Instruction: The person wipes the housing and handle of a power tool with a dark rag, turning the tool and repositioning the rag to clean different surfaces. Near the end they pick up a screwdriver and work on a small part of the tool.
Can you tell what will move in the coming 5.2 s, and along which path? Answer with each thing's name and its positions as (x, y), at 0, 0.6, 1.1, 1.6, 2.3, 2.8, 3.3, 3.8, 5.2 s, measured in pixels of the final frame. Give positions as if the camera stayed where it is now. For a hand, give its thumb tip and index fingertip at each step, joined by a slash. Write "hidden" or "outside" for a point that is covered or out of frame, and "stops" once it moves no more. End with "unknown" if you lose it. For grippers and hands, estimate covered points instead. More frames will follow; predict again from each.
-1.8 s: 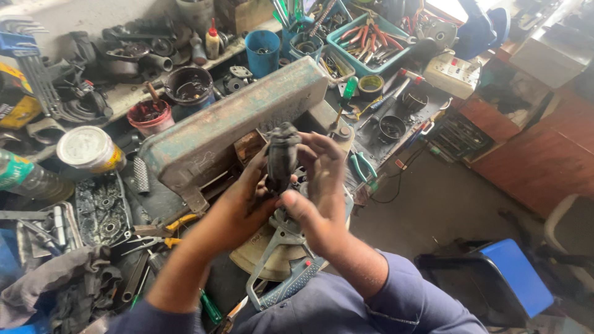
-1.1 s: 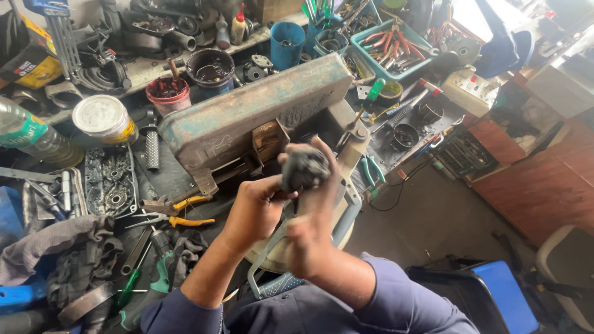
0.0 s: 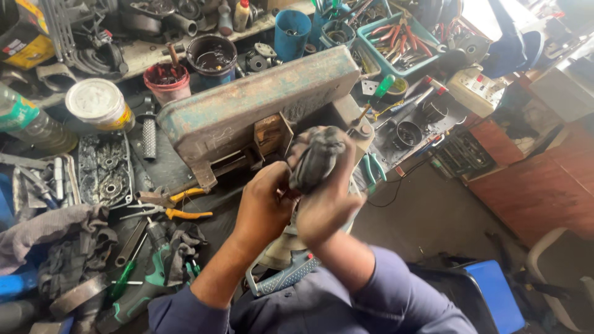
long screwdriver with dark rag-wrapped handle: (316, 162) (312, 166) (306, 160) (292, 166) (282, 129) (290, 139) (298, 152) (305, 152) (320, 173)
left hand: (295, 187)/(285, 180) (296, 187)/(296, 179) (296, 186)/(295, 172) (280, 202)/(282, 187) (290, 177)/(282, 170) (288, 178)/(287, 177) (292, 191)/(298, 179) (284, 189)/(282, 183) (298, 198)/(300, 179)
right hand: (374, 174)/(292, 145) (337, 207)/(317, 132) (265, 192)/(315, 137) (285, 188)/(290, 146) (300, 185)/(275, 129) (287, 193)/(277, 143) (275, 211)/(285, 153) (281, 189)/(287, 174) (291, 195)/(290, 182)

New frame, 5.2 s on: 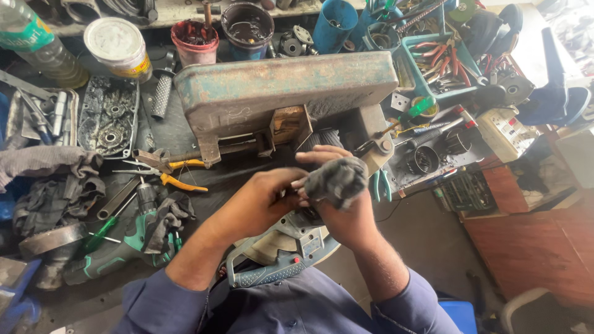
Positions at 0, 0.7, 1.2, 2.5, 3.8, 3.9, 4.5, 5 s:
long screwdriver with dark rag-wrapped handle: (332, 182) (336, 171) (330, 163) (327, 181) (299, 194) (282, 211) (256, 189) (274, 169)
left hand: (302, 201)/(308, 182) (303, 187)/(304, 182) (300, 190)/(299, 177) (305, 194)/(287, 188) (267, 202)/(273, 187) (271, 212)/(273, 195) (269, 206)/(272, 192) (272, 202)/(276, 191)
right hand: (297, 197)/(299, 185) (302, 187)/(306, 160) (301, 190)/(298, 172) (308, 196)/(314, 178) (309, 206)/(305, 190) (301, 214)/(305, 199) (298, 203)/(302, 193) (300, 199)/(307, 192)

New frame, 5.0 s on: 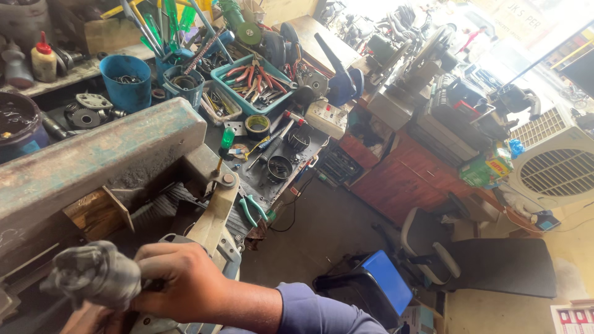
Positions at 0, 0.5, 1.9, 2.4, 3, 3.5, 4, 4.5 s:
long screwdriver with dark rag-wrapped handle: (97, 276) (83, 291) (145, 244) (157, 235) (180, 266) (262, 158) (408, 210) (321, 224)
left hand: (130, 304)/(129, 288) (129, 301)/(130, 288) (127, 306)/(125, 292) (126, 307)/(126, 292) (121, 303)/(122, 295) (124, 307)/(124, 286) (123, 305)/(124, 282) (112, 316)/(114, 301)
right hand: (128, 303)/(133, 290) (124, 303)/(129, 292) (123, 283)/(116, 274) (129, 289)/(117, 284) (141, 289)/(125, 284) (267, 200)/(241, 231) (396, 228)/(393, 265) unknown

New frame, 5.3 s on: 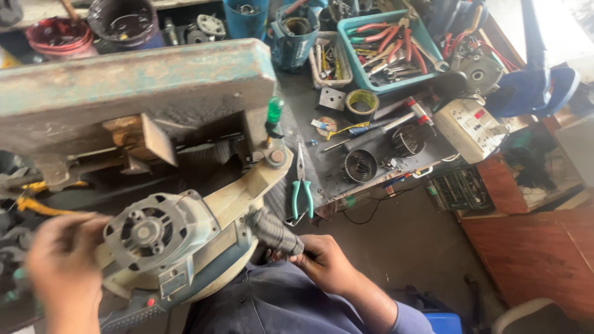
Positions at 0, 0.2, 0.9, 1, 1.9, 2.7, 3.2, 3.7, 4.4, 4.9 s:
long screwdriver with dark rag-wrapped handle: (278, 236) (302, 210) (374, 208) (373, 211) (94, 322) (199, 226) (221, 177) (217, 203) (239, 185) (244, 188)
small metal screw: hidden hidden hidden hidden (262, 240) (276, 239) hidden hidden hidden hidden
left hand: (100, 230)/(95, 229) (128, 276)/(118, 266) (360, 186)/(359, 174) (362, 180)/(363, 166) (209, 252)/(214, 241) (231, 233)/(233, 222) (232, 223)/(236, 216) (194, 191)/(183, 177) (203, 233)/(220, 208) (258, 229)/(201, 177)
right hand: (287, 256)/(284, 249) (304, 243)/(308, 223) (364, 227)/(363, 227) (365, 231)/(364, 229) (265, 246)/(262, 229) (289, 225)/(280, 214) (256, 252)/(240, 185) (225, 185)/(206, 193) (288, 144)/(200, 158) (190, 240)/(224, 188)

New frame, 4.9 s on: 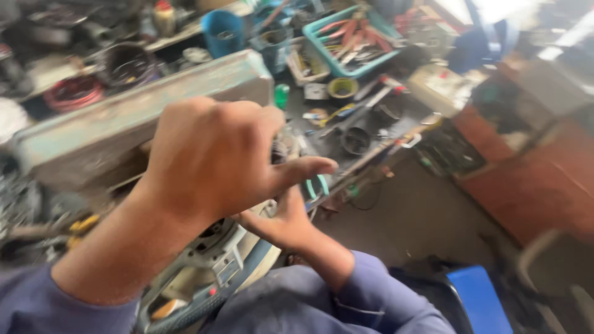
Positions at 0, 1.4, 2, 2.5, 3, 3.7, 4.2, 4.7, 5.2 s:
long screwdriver with dark rag-wrapped handle: (278, 153) (274, 158) (280, 160) (271, 167) (267, 164) (259, 162) (259, 167) (279, 147) (286, 160)
left hand: (302, 167)/(248, 145) (276, 189)/(276, 180) (276, 189)/(273, 189) (277, 190)/(275, 188) (278, 191)/(276, 187) (270, 190)/(268, 195) (292, 204)/(279, 176) (279, 183)/(281, 175) (283, 199)/(282, 192)
right hand: (243, 211)/(257, 167) (273, 202)/(270, 190) (272, 202)/(269, 195) (273, 198)/(266, 194) (271, 201)/(266, 197) (272, 203)/(266, 196) (273, 206)/(268, 195) (273, 202)/(267, 192) (277, 203)/(271, 198)

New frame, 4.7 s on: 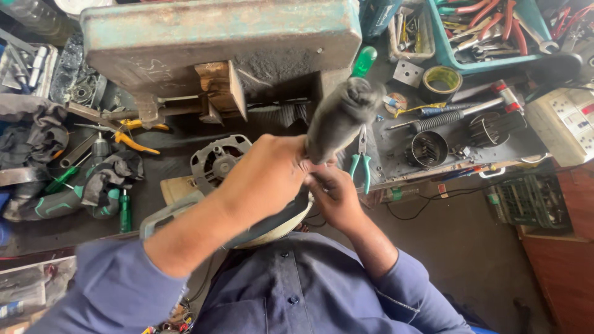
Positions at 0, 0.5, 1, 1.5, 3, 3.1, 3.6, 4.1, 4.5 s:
long screwdriver with dark rag-wrapped handle: (336, 123) (337, 142) (330, 145) (326, 136) (320, 113) (331, 123) (321, 130) (336, 132) (333, 136)
left hand: (318, 165)/(324, 157) (314, 184)/(317, 175) (317, 174)/(319, 155) (314, 169)/(320, 165) (314, 165)/(317, 162) (316, 168)/(321, 163) (319, 172)/(318, 164) (320, 175)/(311, 167) (279, 156)/(296, 108)
right hand: (306, 179)/(304, 166) (310, 181)/(306, 173) (304, 180)/(310, 163) (303, 183)/(306, 172) (324, 181)/(314, 174) (326, 176)/(316, 170) (328, 187)/(321, 172) (339, 175)/(350, 146) (311, 178)/(312, 137)

